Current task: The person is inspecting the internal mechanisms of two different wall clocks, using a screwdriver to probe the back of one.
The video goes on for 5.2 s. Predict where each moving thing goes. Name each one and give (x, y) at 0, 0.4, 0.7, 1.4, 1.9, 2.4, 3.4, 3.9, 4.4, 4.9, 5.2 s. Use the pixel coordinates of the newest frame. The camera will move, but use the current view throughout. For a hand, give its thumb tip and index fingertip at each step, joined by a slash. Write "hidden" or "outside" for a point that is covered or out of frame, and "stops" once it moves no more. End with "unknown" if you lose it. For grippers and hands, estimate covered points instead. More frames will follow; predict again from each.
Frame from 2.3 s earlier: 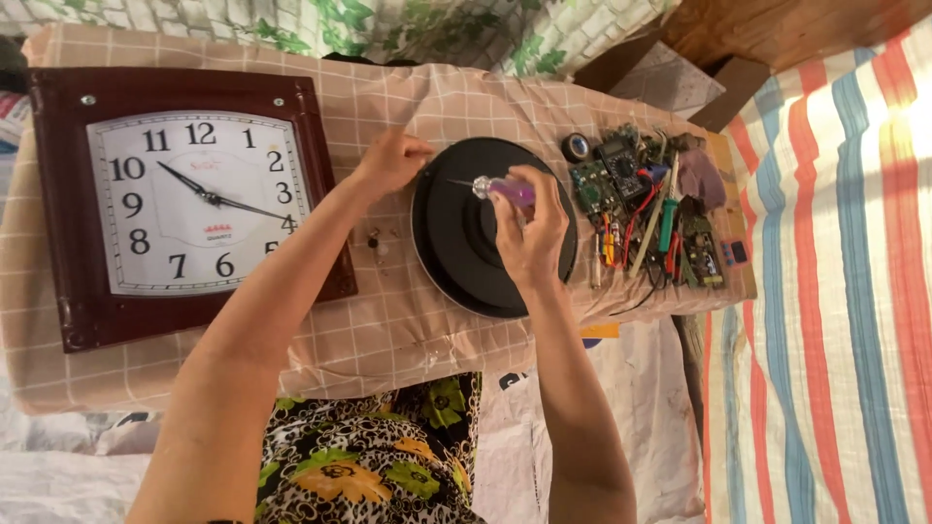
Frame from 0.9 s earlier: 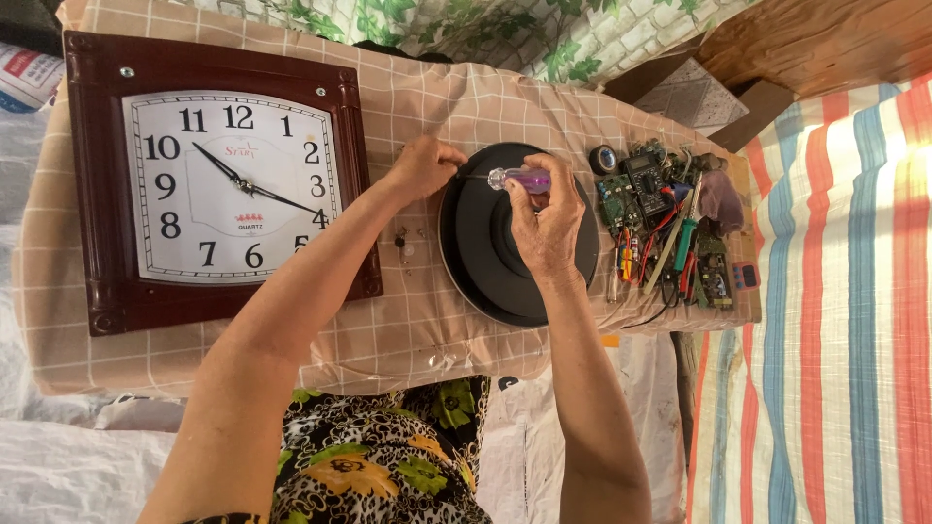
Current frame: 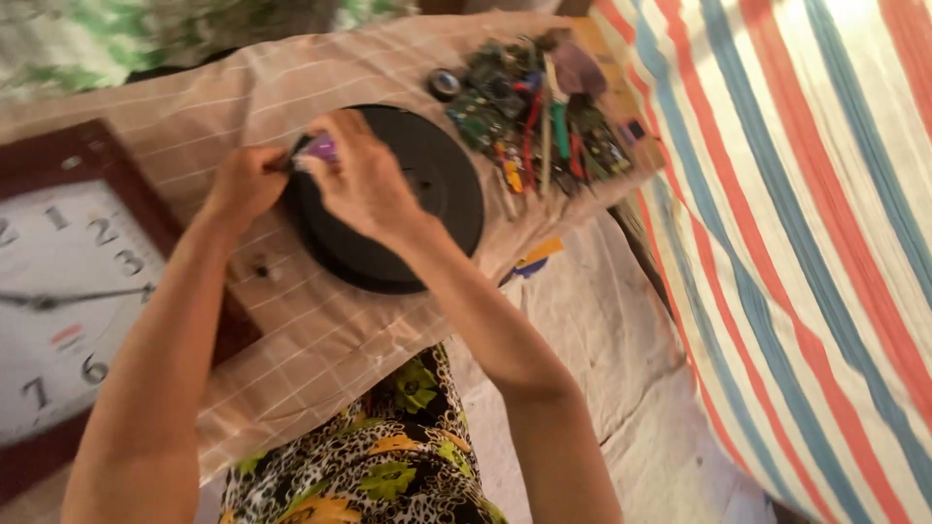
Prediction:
purple-handled screwdriver: (310, 154) (329, 152) (354, 142) (355, 128) (319, 129) (326, 114) (333, 121) (322, 135) (323, 124) (313, 132) (325, 129)
left hand: (283, 179)/(293, 163) (282, 177)/(294, 165) (295, 174)/(304, 154) (324, 161)/(331, 153) (314, 155)/(320, 135) (329, 148)/(318, 132) (336, 145)/(339, 117) (342, 148)/(325, 118) (337, 144)/(323, 118) (338, 156)/(329, 137) (339, 152)/(325, 132)
right hand: (307, 161)/(309, 132) (326, 162)/(331, 128) (348, 150)/(356, 122) (350, 142)/(358, 100) (327, 129)/(318, 101) (318, 124)/(323, 88) (324, 120)/(340, 105) (336, 126)/(315, 104) (317, 127)/(309, 94) (335, 138)/(307, 98) (313, 135)/(314, 103)

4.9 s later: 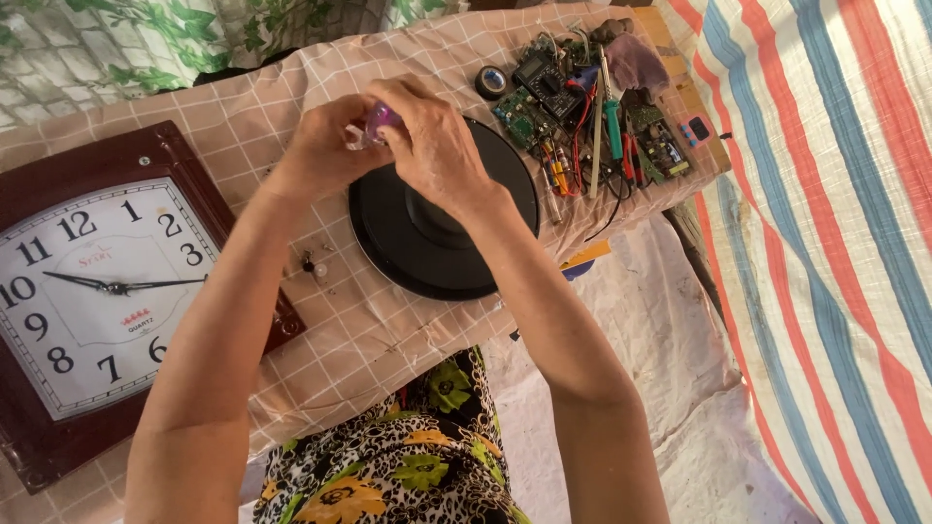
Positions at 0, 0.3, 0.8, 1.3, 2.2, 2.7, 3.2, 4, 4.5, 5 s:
purple-handled screwdriver: (370, 127) (381, 124) (371, 129) (369, 138) (381, 154) (397, 157) (483, 214) (529, 281) (527, 286) (535, 283)
left hand: (392, 151)/(385, 131) (393, 147)/(381, 127) (388, 152)/(376, 127) (380, 159)/(383, 135) (391, 171)/(383, 150) (353, 162)/(364, 140) (356, 167)/(354, 167) (357, 165)/(343, 172) (342, 189)/(329, 191) (325, 215)/(320, 217)
right hand: (391, 134)/(368, 94) (371, 130)/(373, 99) (380, 143)/(369, 96) (386, 148)/(359, 95) (394, 166)/(362, 128) (408, 167)/(395, 134) (498, 231)/(504, 213) (549, 298)/(555, 289) (548, 301)/(555, 292) (559, 301)/(567, 288)

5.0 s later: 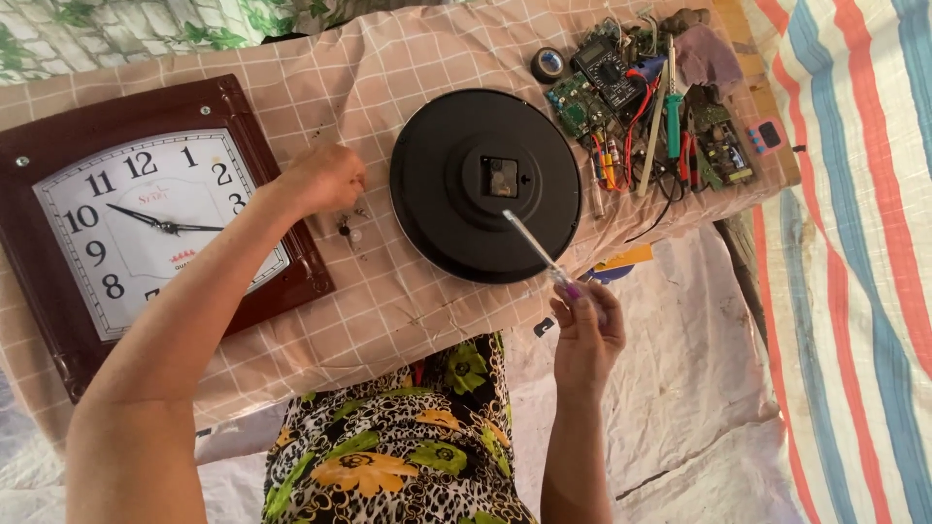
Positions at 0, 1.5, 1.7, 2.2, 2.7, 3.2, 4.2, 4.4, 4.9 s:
purple-handled screwdriver: (559, 277) (562, 250) (547, 266) (570, 250) (557, 273) (549, 296) (603, 219) (603, 217) (598, 203)
round black wall clock: (485, 185) (483, 189) (479, 191) (475, 200) (464, 206) (466, 211) (462, 203) stops
left hand: (359, 188)/(354, 190) (414, 200)/(387, 134) (409, 193)/(392, 124) (409, 186)/(410, 121) (435, 163)/(422, 113) (488, 157)/(469, 100) (503, 213)/(495, 164) (504, 212)/(497, 163) (515, 207)/(508, 156)
right hand: (583, 297)/(592, 286) (566, 274)/(575, 263) (553, 288)/(565, 278) (574, 266)/(583, 259) (551, 290)/(566, 284) (540, 311)/(555, 304) (609, 221)/(627, 213) (609, 217)/(625, 208) (601, 202)/(614, 196)

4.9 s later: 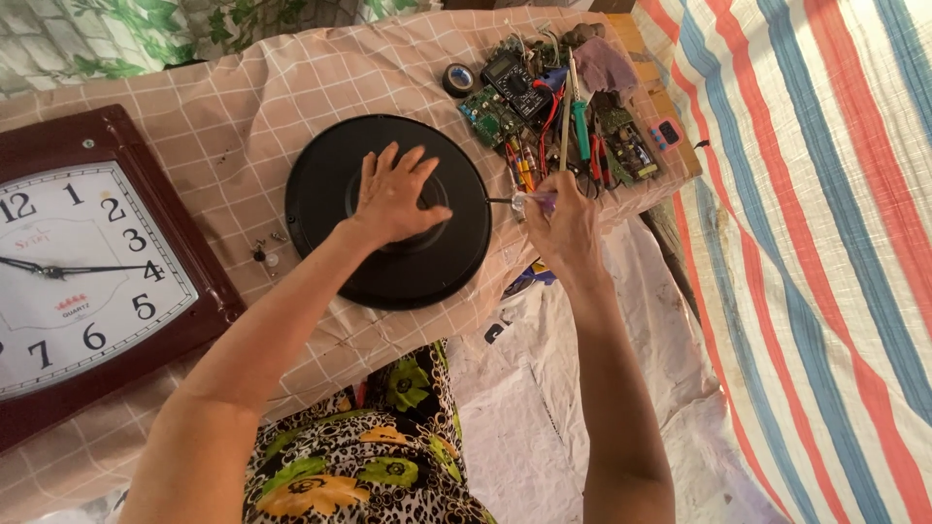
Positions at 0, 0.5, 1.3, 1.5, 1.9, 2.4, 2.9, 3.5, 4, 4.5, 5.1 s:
purple-handled screwdriver: (524, 201) (521, 173) (511, 157) (512, 155) (518, 153) (517, 154) (516, 158) (518, 160) (520, 161) (519, 167) (517, 169)
left hand: (448, 213)/(436, 163) (526, 180)/(526, 174) (506, 175)/(508, 165) (511, 171)/(507, 165) (512, 171)/(515, 158) (512, 174)/(511, 156) (519, 174)/(523, 156) (514, 175)/(522, 162) (512, 181)/(518, 162) (517, 187)/(516, 169) (510, 190)/(515, 174)
right hand: (527, 199)/(538, 193) (522, 172)/(530, 152) (505, 154)/(511, 120) (510, 150)/(518, 133) (512, 153)/(516, 127) (522, 151)/(528, 127) (524, 158)/(519, 134) (524, 162)/(515, 130) (519, 165)/(521, 137) (526, 168)/(524, 142) (515, 173)/(514, 138)

